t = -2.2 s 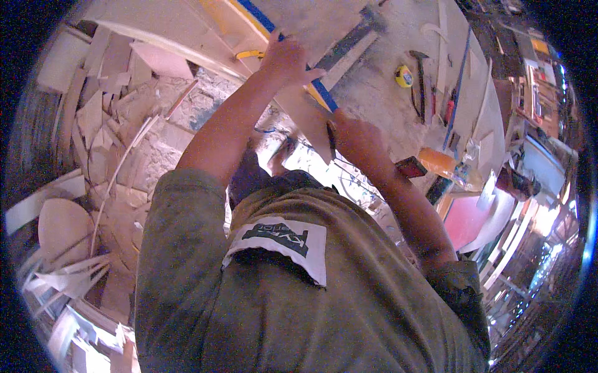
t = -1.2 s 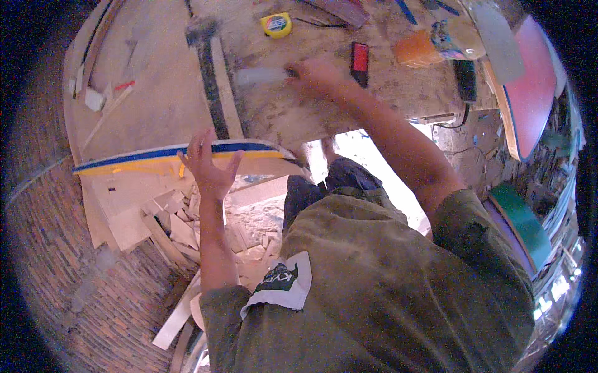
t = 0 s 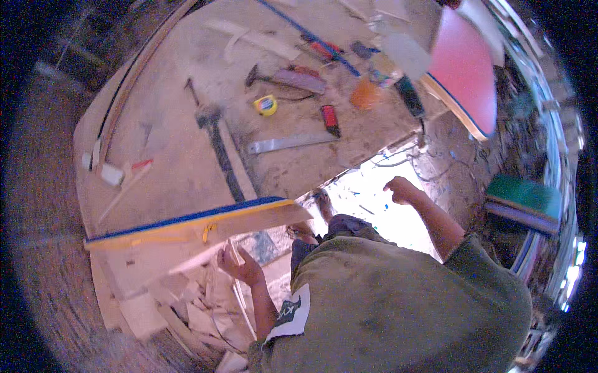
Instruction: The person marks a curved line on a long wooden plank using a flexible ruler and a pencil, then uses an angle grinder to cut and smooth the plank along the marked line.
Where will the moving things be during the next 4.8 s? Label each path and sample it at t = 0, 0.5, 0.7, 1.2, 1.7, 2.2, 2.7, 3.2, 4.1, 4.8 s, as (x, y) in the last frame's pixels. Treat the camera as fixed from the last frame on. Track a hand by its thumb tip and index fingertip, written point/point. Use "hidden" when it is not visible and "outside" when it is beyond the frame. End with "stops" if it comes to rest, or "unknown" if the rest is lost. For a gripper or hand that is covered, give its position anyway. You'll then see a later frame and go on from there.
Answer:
long curved wooden plank with blue and yellow edging: (192, 231) (192, 231) (192, 231) (192, 231) (192, 231) (192, 231) (192, 231) (192, 231) (155, 231) (155, 244)
teal angle grinder: (408, 95) (408, 95) (408, 95) (407, 95) (417, 153) (353, 191) (264, 136) (247, 124) (256, 126) (256, 126)
left hand: (238, 247)/(226, 247) (224, 232)/(212, 229) (231, 230)/(219, 228) (270, 256)/(257, 258) (262, 271)/(251, 273) (212, 295)/(207, 294) (210, 288)/(204, 287) (193, 272)/(187, 273) (150, 221)/(154, 226) (159, 244)/(156, 241)
right hand: (392, 195)/(386, 192) (395, 192)/(400, 190) (410, 141)/(415, 134) (401, 93)/(404, 79) (410, 160)/(417, 147) (360, 216)/(369, 192) (280, 153)/(280, 128) (258, 143)/(260, 116) (272, 209)/(264, 199) (271, 208)/(246, 189)

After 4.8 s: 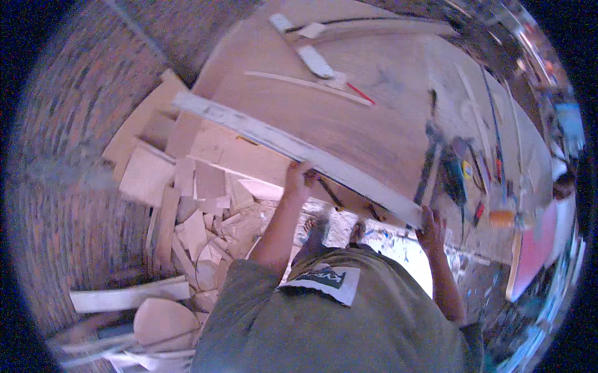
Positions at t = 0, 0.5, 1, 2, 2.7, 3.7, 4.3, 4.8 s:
long curved wooden plank with blue and yellow edging: (308, 159) (308, 156) (307, 163) (359, 184) (352, 176) stops
teal angle grinder: (454, 175) (454, 175) (454, 175) (454, 175) (448, 177) (367, 196) (206, 173) (249, 191)
left hand: (311, 164)/(308, 157) (304, 144)/(299, 143) (309, 147)/(302, 152) (308, 142)/(304, 148) (325, 206)/(317, 211) (375, 177)/(386, 184) (183, 155)/(210, 146) (255, 188)/(264, 172)
right hand: (419, 230)/(425, 206) (410, 235)/(415, 209) (404, 245)/(401, 220) (414, 215)/(414, 198) (445, 197)/(451, 190) (364, 297)/(360, 284) (357, 328)/(355, 325) (363, 251)/(363, 230)

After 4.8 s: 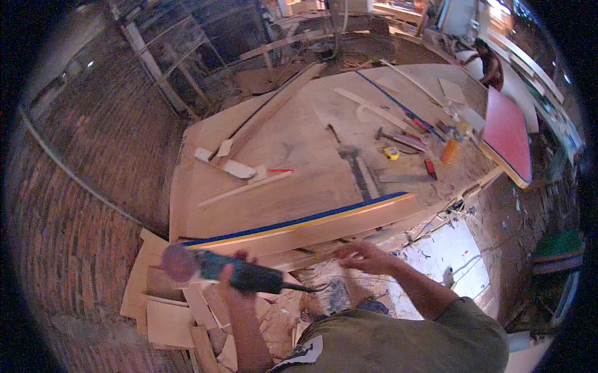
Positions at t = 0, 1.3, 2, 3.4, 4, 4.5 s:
long curved wooden plank with blue and yellow edging: (299, 231) (299, 231) (299, 231) (260, 237) (268, 229) (269, 223)
teal angle grinder: (229, 271) (291, 211) (252, 224) (160, 193) (159, 224) (163, 222)
left hand: (230, 267)/(233, 256) (314, 271)/(316, 250) (272, 274)/(274, 265) (212, 242)/(222, 252) (222, 235)/(229, 241) (224, 232)/(233, 236)
right hand: (340, 265)/(333, 254) (291, 225)/(281, 211) (253, 216)/(244, 224) (169, 200)/(162, 196) (157, 223)/(161, 222) (161, 221)/(166, 222)

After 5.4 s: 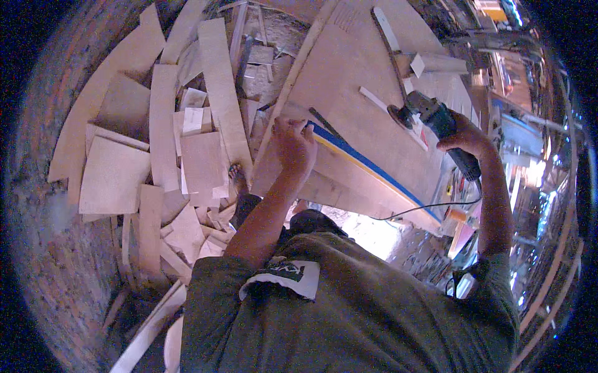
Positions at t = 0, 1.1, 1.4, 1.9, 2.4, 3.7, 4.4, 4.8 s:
long curved wooden plank with blue and yellow edging: (369, 175) (385, 182) (389, 185) (399, 185) (395, 198) (379, 186) (387, 188) (386, 186)
teal angle grinder: (442, 126) (397, 270) (396, 274) (396, 269) (391, 272) (374, 285) (385, 254) (356, 212)
left hand: (311, 127)/(304, 123) (332, 155)/(337, 141) (332, 145)/(342, 130) (326, 155)/(353, 136) (324, 177)/(333, 149) (249, 144)/(285, 126) (293, 165)/(305, 136) (291, 165)/(299, 135)
right hand: (438, 151)/(434, 122) (393, 272)/(391, 268) (393, 273)/(392, 269) (395, 270)/(392, 266) (393, 272)/(387, 267) (376, 284)/(369, 279) (375, 256)/(387, 242) (343, 232)/(366, 211)

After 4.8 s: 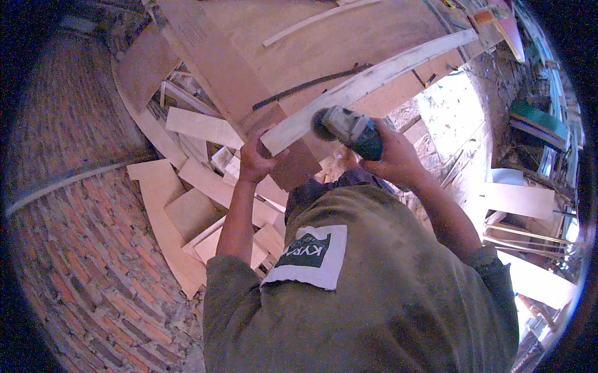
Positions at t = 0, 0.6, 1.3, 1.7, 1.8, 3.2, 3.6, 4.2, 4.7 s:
teal angle grinder: (360, 135) (386, 120) (339, 135) (317, 142) (313, 146) (331, 139) (367, 120) (417, 94) (451, 96)
right hand: (364, 162)/(370, 123) (386, 146)/(398, 110) (348, 161)/(345, 120) (330, 167)/(323, 125) (327, 167)/(318, 127) (347, 161)/(337, 122) (376, 146)/(377, 109) (415, 117)/(424, 86) (441, 107)/(452, 92)

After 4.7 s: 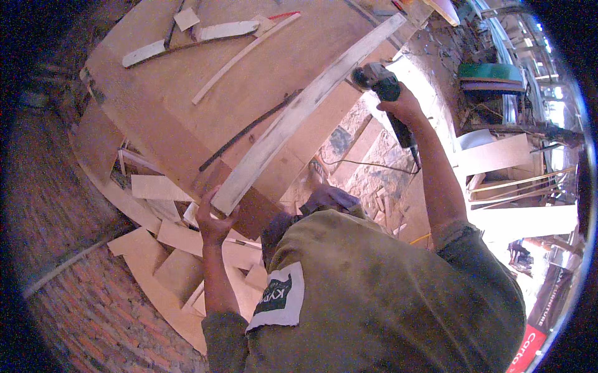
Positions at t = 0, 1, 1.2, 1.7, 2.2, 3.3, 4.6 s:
long curved wooden plank with blue and yellow edging: (304, 104) (318, 86) (315, 88) (307, 87) (313, 85) (313, 84) (315, 79)
teal angle grinder: (387, 90) (417, 103) (414, 104) (377, 90) (344, 97) (366, 78) (390, 56)
left hand: (235, 207)/(216, 187) (295, 148)/(277, 109) (285, 149)/(275, 112) (281, 138)/(258, 117) (282, 139)/(260, 123) (280, 137)/(259, 121) (273, 146)/(252, 125)
right hand: (379, 106)/(387, 86) (414, 113)/(413, 97) (412, 115)/(410, 99) (383, 109)/(378, 82) (358, 111)/(348, 84) (376, 96)/(370, 72) (396, 71)/(393, 51)

